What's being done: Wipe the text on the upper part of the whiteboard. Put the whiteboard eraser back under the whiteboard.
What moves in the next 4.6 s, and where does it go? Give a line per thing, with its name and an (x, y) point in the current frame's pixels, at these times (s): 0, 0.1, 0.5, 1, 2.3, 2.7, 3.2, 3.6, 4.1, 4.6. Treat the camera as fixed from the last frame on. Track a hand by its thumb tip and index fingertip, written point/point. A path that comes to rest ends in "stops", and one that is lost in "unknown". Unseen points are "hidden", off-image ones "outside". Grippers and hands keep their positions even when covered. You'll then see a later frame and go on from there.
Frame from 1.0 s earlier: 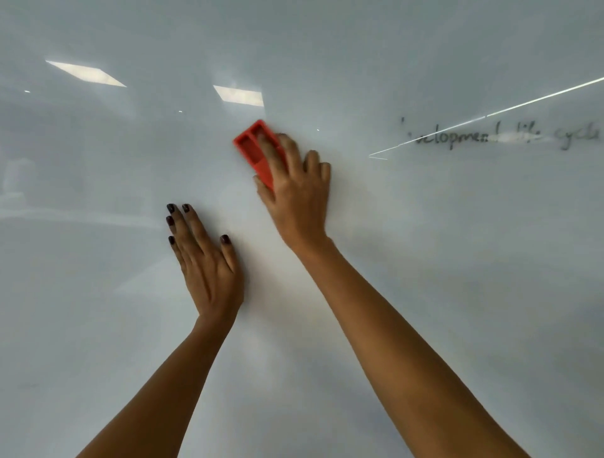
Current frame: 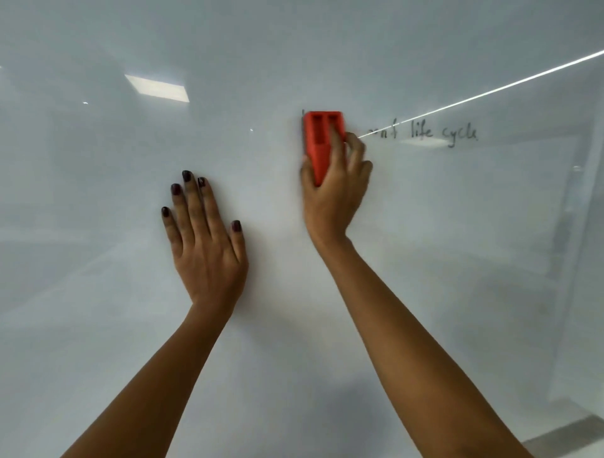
red whiteboard eraser: (325, 146) (287, 149) (413, 134) (291, 134) (471, 149) (313, 139) (379, 164) (212, 243) (188, 431) outside
left hand: (226, 217)/(194, 181) (226, 217)/(194, 181) (225, 218)/(193, 182) (225, 219)/(195, 183) (295, 211)/(282, 172) (299, 211)/(281, 173) (227, 246)/(191, 210) (158, 318)/(127, 280) (118, 394)/(93, 352) (122, 418)/(102, 369)
right hand: (309, 158)/(334, 129) (278, 163)/(296, 129) (396, 136)/(427, 122) (284, 151)/(296, 112) (467, 140)/(495, 131) (302, 154)/(320, 120) (360, 165)/(388, 149) (208, 258)/(206, 222) (191, 447)/(166, 424) outside

